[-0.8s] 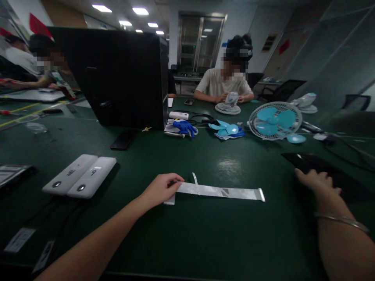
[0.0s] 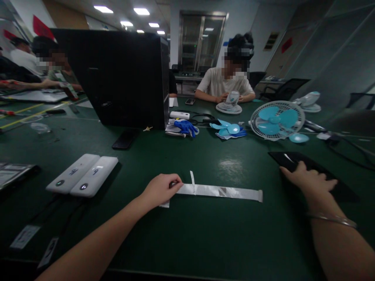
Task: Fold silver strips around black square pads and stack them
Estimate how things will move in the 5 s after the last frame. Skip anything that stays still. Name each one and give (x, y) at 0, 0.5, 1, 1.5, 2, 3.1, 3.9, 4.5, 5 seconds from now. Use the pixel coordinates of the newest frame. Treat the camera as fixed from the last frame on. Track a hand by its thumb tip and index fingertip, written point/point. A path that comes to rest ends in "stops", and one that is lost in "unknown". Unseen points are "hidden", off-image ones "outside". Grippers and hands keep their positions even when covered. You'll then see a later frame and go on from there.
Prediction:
silver flat strip: (213, 191) (217, 198) (220, 226) (220, 222) (211, 191) (200, 191) (208, 192) stops
black square pad: (312, 172) (282, 163) (204, 174) (199, 179) stops
left hand: (183, 185)/(183, 186) (187, 192)/(189, 190) (188, 208)/(181, 206) (187, 204)/(184, 202) (188, 188)/(185, 189) (181, 187)/(179, 188) (172, 165)/(173, 174) (175, 169)/(175, 176) (175, 169)/(175, 175)
right hand: (280, 164)/(302, 164) (265, 162)/(279, 156) (213, 198)/(202, 173) (210, 207)/(196, 181) (223, 189)/(211, 176) (205, 201)/(198, 192) (212, 204)/(204, 171) (212, 205)/(202, 173) (210, 203)/(201, 173)

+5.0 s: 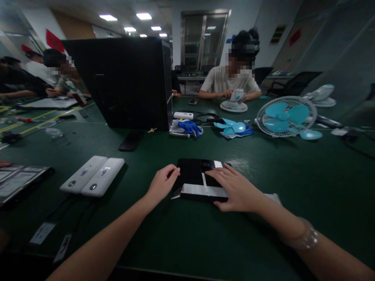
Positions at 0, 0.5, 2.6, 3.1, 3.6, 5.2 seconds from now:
silver flat strip: (213, 192) (247, 164) hidden (300, 154) (214, 179) (220, 178)
black square pad: (205, 178) (249, 155) (341, 172) (341, 172) (341, 172) (347, 171)
left hand: (179, 169)/(179, 176) (179, 170)/(180, 176) (180, 170)/(181, 177) (180, 170)/(183, 174) (180, 170)/(184, 167) (187, 179)/(186, 184)
right hand: (216, 204)/(205, 173) (250, 170)/(256, 165) unknown

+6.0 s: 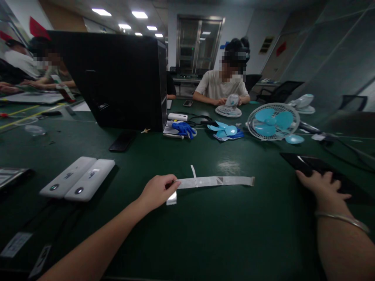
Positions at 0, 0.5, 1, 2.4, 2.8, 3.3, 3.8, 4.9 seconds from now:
silver flat strip: (212, 181) (211, 182) (214, 188) (198, 186) (198, 186) (198, 186) (198, 186) (202, 187)
black square pad: (322, 173) (298, 167) (275, 161) (193, 175) (193, 175) (193, 175) (193, 175) (192, 177)
left hand: (180, 183)/(178, 188) (181, 185)/(182, 185) (179, 186)/(184, 184) (176, 178)/(180, 178) (178, 184)/(180, 180) (178, 186)/(179, 184) (179, 187)/(179, 185) (168, 168)/(170, 172)

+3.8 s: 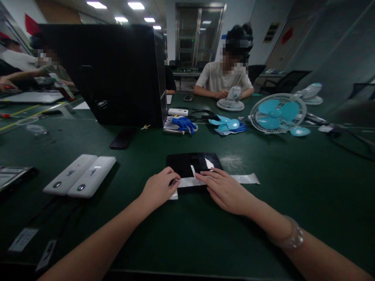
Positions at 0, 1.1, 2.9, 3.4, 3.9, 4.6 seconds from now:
silver flat strip: (199, 181) (204, 182) (321, 162) hidden hidden (208, 183)
black square pad: (195, 170) (192, 173) (340, 167) (352, 172) stops
left hand: (180, 182)/(180, 180) (168, 164)/(171, 168) (171, 166)/(173, 169) (171, 167)/(173, 170) (172, 167)/(174, 170) (182, 182)/(185, 180)
right hand: (209, 189)/(194, 175) (204, 192)/(194, 162) (316, 167)/(332, 169) unknown

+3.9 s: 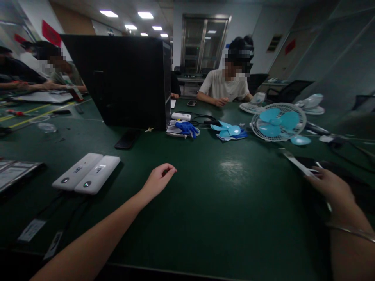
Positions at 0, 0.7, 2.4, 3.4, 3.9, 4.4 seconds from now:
silver flat strip: hidden (208, 185) (212, 183) (217, 207) (214, 196) (203, 185)
black square pad: (349, 180) (349, 180) hidden (203, 177) (199, 176) (199, 176)
left hand: (174, 169)/(176, 172) (184, 183)/(186, 182) (180, 181)/(179, 182) (187, 194)/(180, 194) (187, 188)/(182, 189) (181, 179)/(181, 181)

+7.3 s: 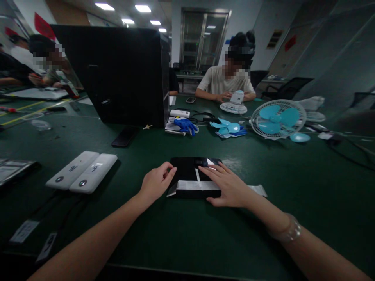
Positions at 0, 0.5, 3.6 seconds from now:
silver flat strip: (209, 186) (239, 161) (211, 188)
black square pad: (197, 176) (242, 153) (329, 169)
left hand: (175, 168)/(173, 172) (175, 170)/(173, 173) (182, 185)/(184, 185)
right hand: (208, 199)/(200, 167) (238, 167)/(245, 150) (259, 164)/(256, 162)

